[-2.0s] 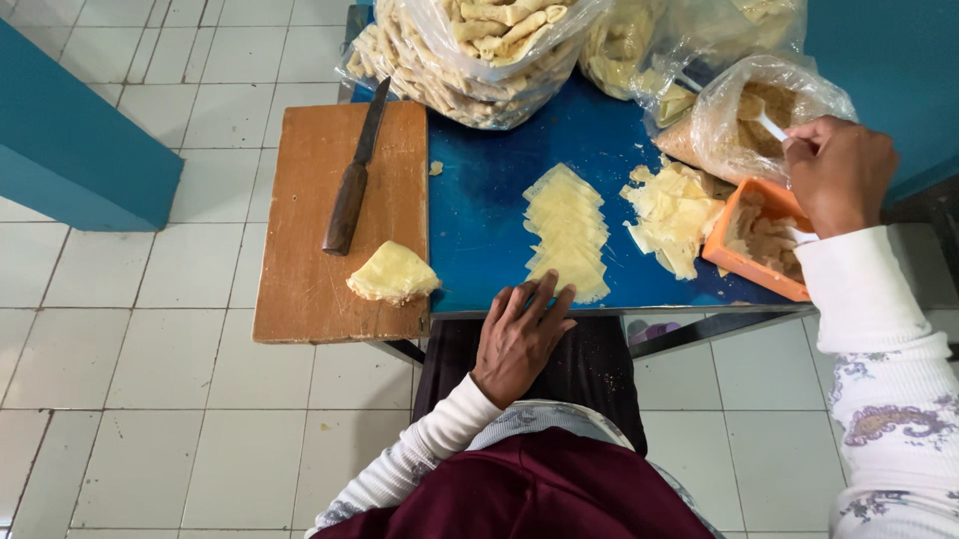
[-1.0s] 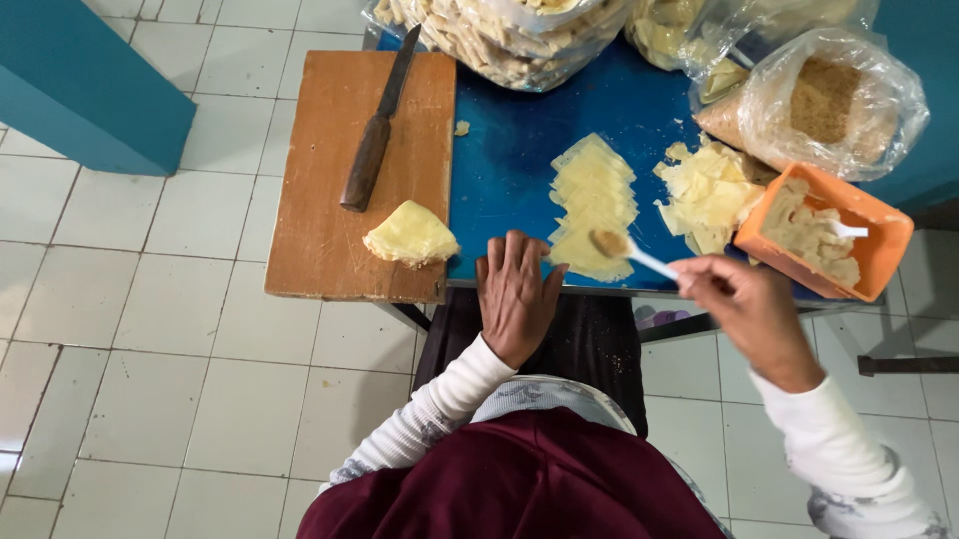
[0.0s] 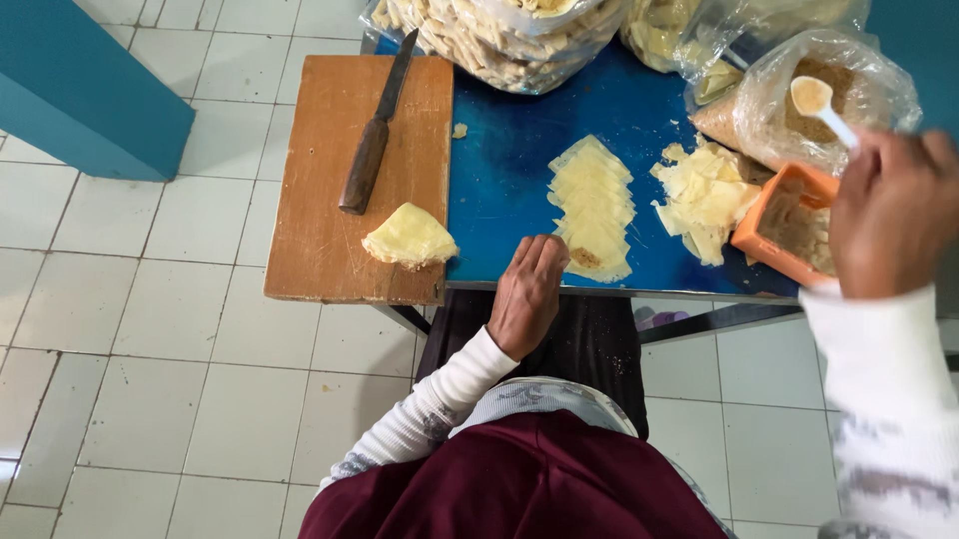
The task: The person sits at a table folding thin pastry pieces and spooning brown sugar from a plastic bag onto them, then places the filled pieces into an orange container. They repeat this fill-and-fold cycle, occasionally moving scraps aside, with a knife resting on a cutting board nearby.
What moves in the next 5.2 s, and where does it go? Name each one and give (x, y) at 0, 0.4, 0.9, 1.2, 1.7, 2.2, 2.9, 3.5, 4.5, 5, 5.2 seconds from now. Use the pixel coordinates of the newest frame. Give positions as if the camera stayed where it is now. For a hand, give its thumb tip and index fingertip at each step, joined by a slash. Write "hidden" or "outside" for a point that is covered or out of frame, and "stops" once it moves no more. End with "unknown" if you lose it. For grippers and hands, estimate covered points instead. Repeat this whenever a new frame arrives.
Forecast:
white plastic spoon: (827, 114) (778, 127) (778, 127) (778, 127) (778, 127) (778, 127) (778, 127) (778, 127) hidden hidden (827, 119)
thin yellow pastry wrapper: (593, 259) (593, 259) (593, 259) (594, 260) (590, 264) (593, 249) (592, 247) (591, 236) hidden hidden hidden
left hand: (557, 262)/(560, 259) (564, 260)/(562, 258) (566, 259)/(563, 258) (567, 260)/(564, 259) (582, 278)/(577, 248) (581, 243)/(581, 238) (589, 250)/(580, 243) (564, 254)/(580, 233) (581, 281)/(584, 246) stops
right hand: (870, 174)/(859, 161) (643, 256)/(645, 242) (621, 267)/(635, 260) (622, 259)/(632, 256) (610, 279)/(609, 261) (604, 244)/(605, 237) (598, 252)/(600, 243) (619, 259)/(601, 228) outside (760, 130)/(760, 125) (850, 137)/(857, 139)

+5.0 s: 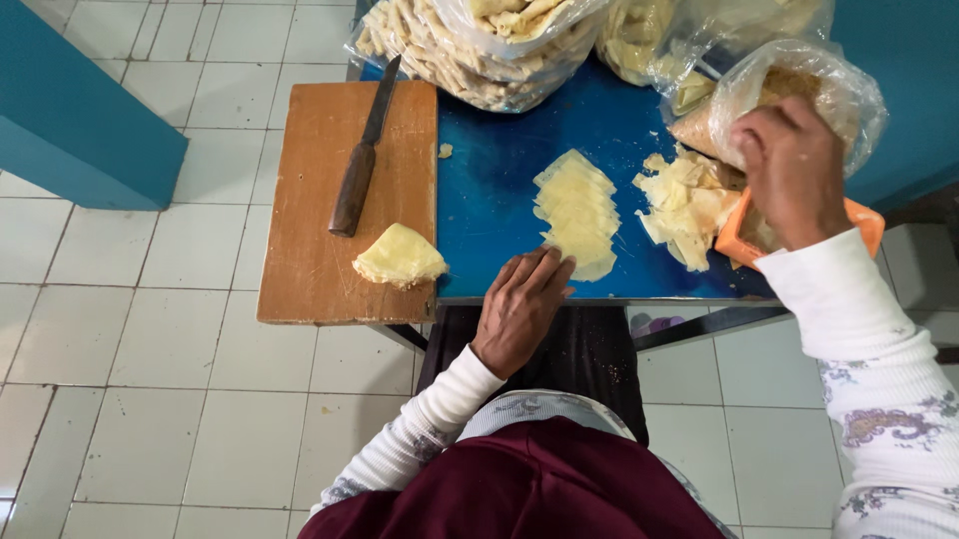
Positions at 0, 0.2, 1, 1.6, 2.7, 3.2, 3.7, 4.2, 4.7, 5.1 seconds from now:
white plastic spoon: hidden (803, 123) (808, 134) (688, 202) (612, 253) (626, 253) (819, 128) (766, 133) stops
left hand: (570, 292)/(571, 257) (569, 291)/(570, 258) (568, 290)/(570, 258) (552, 269)/(533, 256) (559, 260)/(552, 254) (565, 259)/(557, 247) (570, 280)/(572, 251) (566, 272)/(566, 252) (573, 290)/(573, 256) (578, 293)/(575, 253)
right hand: (739, 137)/(739, 132) (827, 140)/(833, 142) (845, 154)/(836, 142) (749, 228)/(738, 210) (669, 255)/(652, 246) (681, 256)/(668, 245) (865, 167)/(854, 162) (627, 268)/(628, 248) (622, 254)/(620, 244) (605, 270)/(600, 256)

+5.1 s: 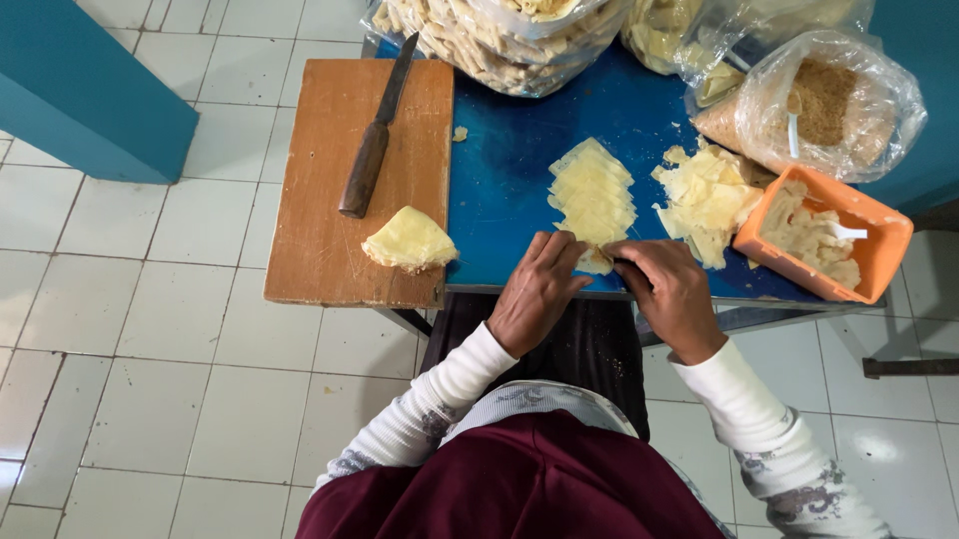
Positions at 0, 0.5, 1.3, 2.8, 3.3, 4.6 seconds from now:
thin yellow pastry wrapper: (595, 259) (596, 245) (591, 248) (587, 243) (587, 237) hidden
left hand: (587, 285)/(586, 245) (580, 250)/(579, 243) (588, 252)/(581, 245) (585, 246)/(581, 237) (583, 245)/(576, 228) (585, 277)/(583, 245)
right hand: (616, 263)/(611, 249) (612, 237)/(614, 231) (600, 251)/(600, 238) (594, 243)/(600, 235) (605, 251)/(595, 230) unknown

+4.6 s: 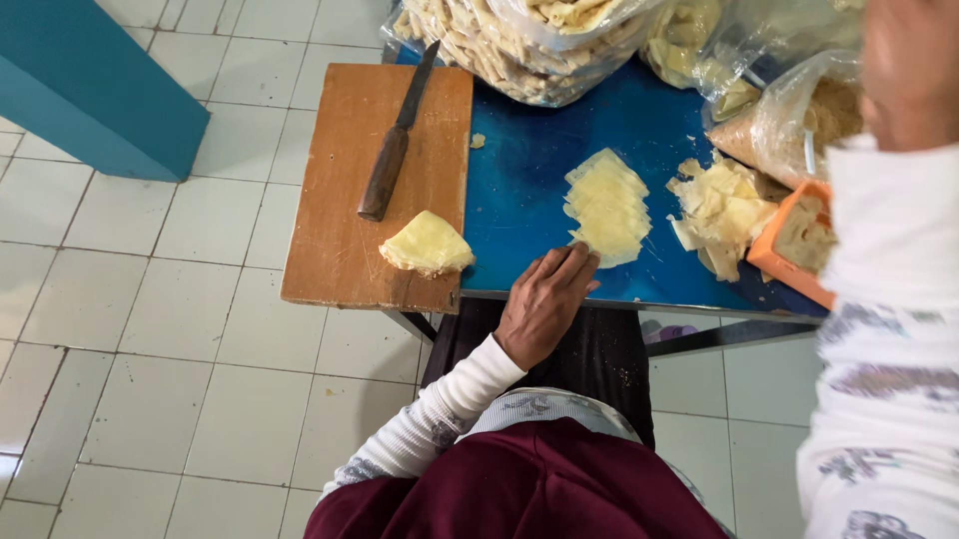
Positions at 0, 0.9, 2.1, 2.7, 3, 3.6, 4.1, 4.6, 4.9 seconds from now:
white plastic spoon: (809, 150) (841, 142) (628, 239) (636, 241) (648, 232) (836, 139) stops
left hand: (595, 286)/(595, 254) (591, 284)/(591, 253) (572, 258)/(558, 248) (573, 250)/(569, 255) (578, 249)/(576, 246) (594, 269)/(590, 237) (594, 273)/(592, 238) (599, 274)/(597, 242) (586, 244)/(589, 239)

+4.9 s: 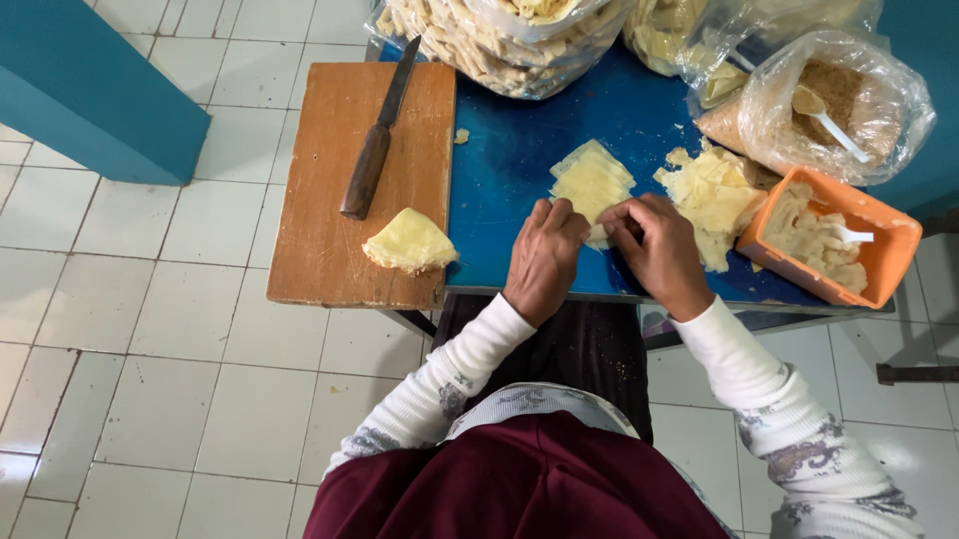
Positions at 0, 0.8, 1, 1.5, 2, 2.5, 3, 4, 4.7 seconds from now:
white plastic spoon: (829, 123) (829, 123) (829, 123) (829, 123) (829, 123) (829, 123) (824, 117) (817, 107) (843, 138)
thin yellow pastry wrapper: (596, 234) (591, 237) (589, 228) (587, 228) (594, 199) (608, 144) hidden hidden hidden
left hand: (578, 237)/(581, 232) (584, 231)/(581, 229) (581, 223)/(580, 223) (586, 228)/(581, 220) (576, 254)/(581, 221) (583, 258)/(589, 225) (586, 261)/(589, 238) (580, 231)/(565, 221) (577, 232)/(570, 211)
right hand: (609, 226)/(608, 218) (600, 238)/(602, 228) (599, 226)/(601, 218) (599, 232)/(596, 219) (620, 202)/(578, 166) (610, 138)/(609, 86) outside (853, 121)/(854, 127) (878, 144)/(867, 138)

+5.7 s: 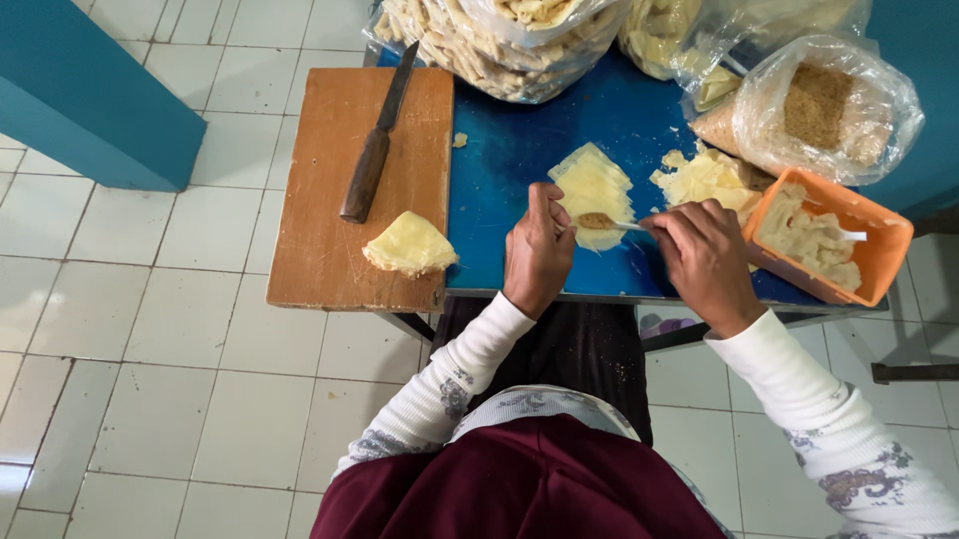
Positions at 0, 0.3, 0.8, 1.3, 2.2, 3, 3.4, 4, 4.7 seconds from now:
white plastic spoon: (617, 225) (614, 225) (861, 106) (833, 124) stops
thin yellow pastry wrapper: (598, 231) (597, 232) (598, 231) (598, 230) (600, 224) (593, 224) (594, 218) (592, 215) (595, 196)
left hand: (569, 227)/(557, 193) (568, 230)/(557, 193) (567, 228)/(560, 190) (571, 225)/(563, 188) (593, 242)/(592, 226) (591, 224)/(586, 219) (591, 216)/(583, 215) (588, 220)/(580, 212) (578, 251)/(581, 220)
right hand: (654, 231)/(648, 224) (662, 233)/(652, 226) (889, 149)/(879, 144) (626, 227)/(633, 217) (613, 219)/(614, 213) (601, 231)/(604, 219) (601, 220)/(605, 209) (601, 222)/(602, 208) (616, 198)/(573, 169)

